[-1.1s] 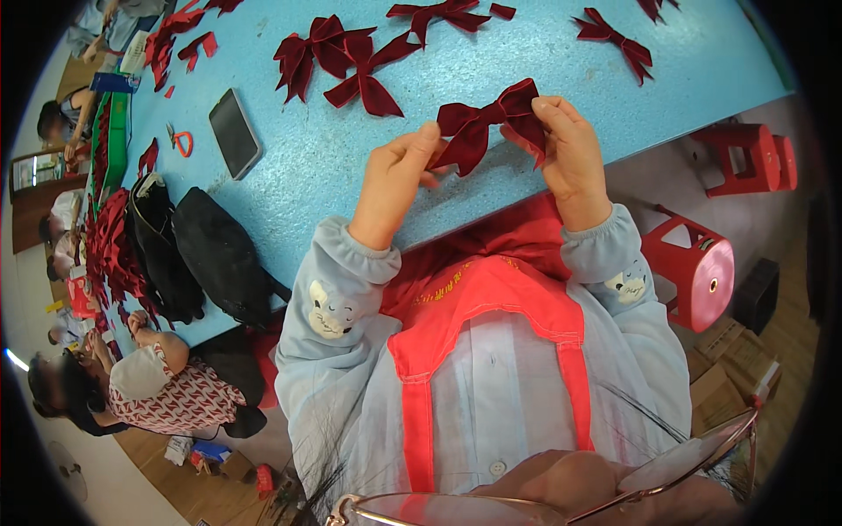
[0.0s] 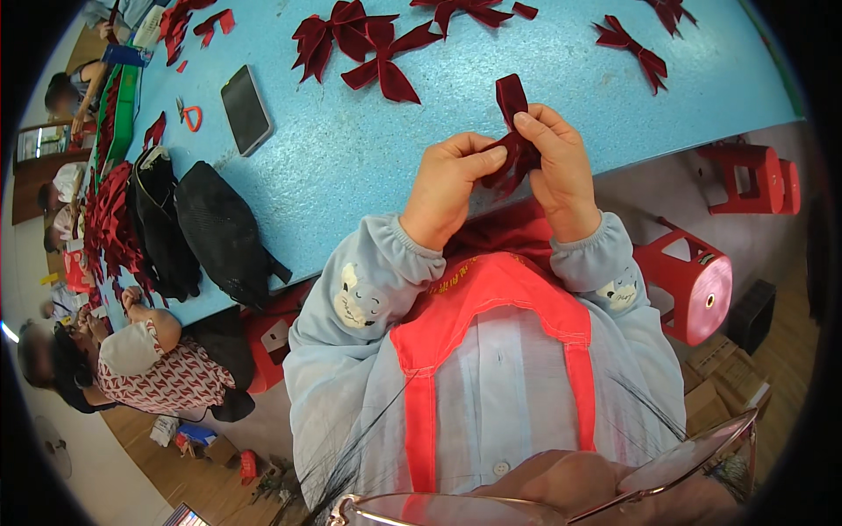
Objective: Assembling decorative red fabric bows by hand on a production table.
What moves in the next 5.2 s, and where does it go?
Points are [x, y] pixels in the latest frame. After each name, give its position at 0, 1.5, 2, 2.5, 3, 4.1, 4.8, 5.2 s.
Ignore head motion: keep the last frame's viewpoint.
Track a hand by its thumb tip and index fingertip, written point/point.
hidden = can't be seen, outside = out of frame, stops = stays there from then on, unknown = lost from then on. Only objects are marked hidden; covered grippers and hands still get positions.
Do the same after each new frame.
dark red velvet bow: [514, 142] [478, 130] [478, 130] [478, 130] [477, 122] [495, 127] [510, 148] [503, 155]
left hand: [498, 147]/[503, 146] [442, 200]/[444, 176] [455, 216]/[459, 202] [459, 184]/[462, 169] [425, 144]/[414, 126] [481, 93]/[491, 104] [486, 122]/[502, 121] [493, 135]/[493, 130]
right hand: [525, 115]/[517, 112] [568, 135]/[563, 124] [572, 160]/[558, 155] [562, 122]/[552, 109] [515, 107]/[510, 98] [509, 111]/[508, 105] [519, 116]/[510, 115] [513, 123]/[505, 124]

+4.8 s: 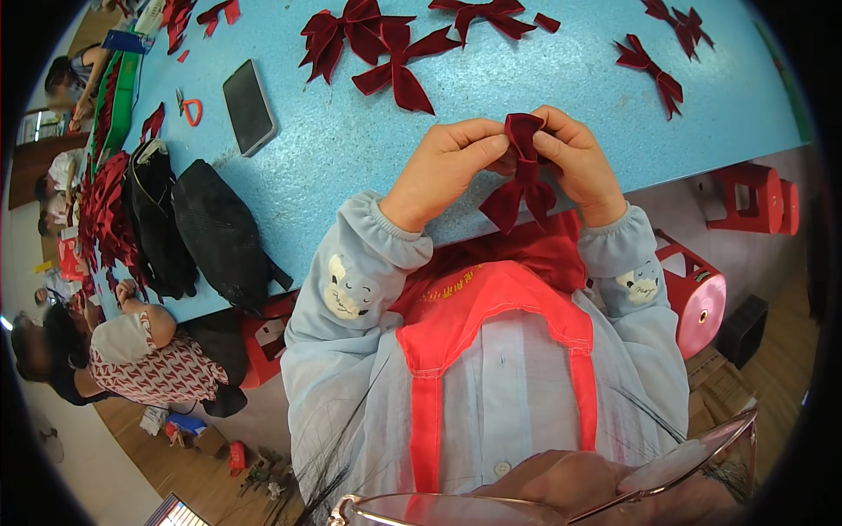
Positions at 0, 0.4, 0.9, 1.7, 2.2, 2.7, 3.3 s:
dark red velvet bow: [526, 171] [519, 177] [500, 162] [497, 163] [502, 168] stops
left hand: [503, 141]/[519, 140] [510, 155]/[510, 149] [503, 141]/[491, 139] [492, 134]/[500, 125] [501, 136]/[503, 128] [499, 135]/[490, 133] [503, 152]/[499, 145]
right hand: [536, 137]/[527, 133] [530, 143]/[521, 142] [507, 171]/[506, 146] [501, 169]/[486, 169] [516, 155]/[505, 145] [531, 140]/[529, 134] [524, 154]/[520, 139]

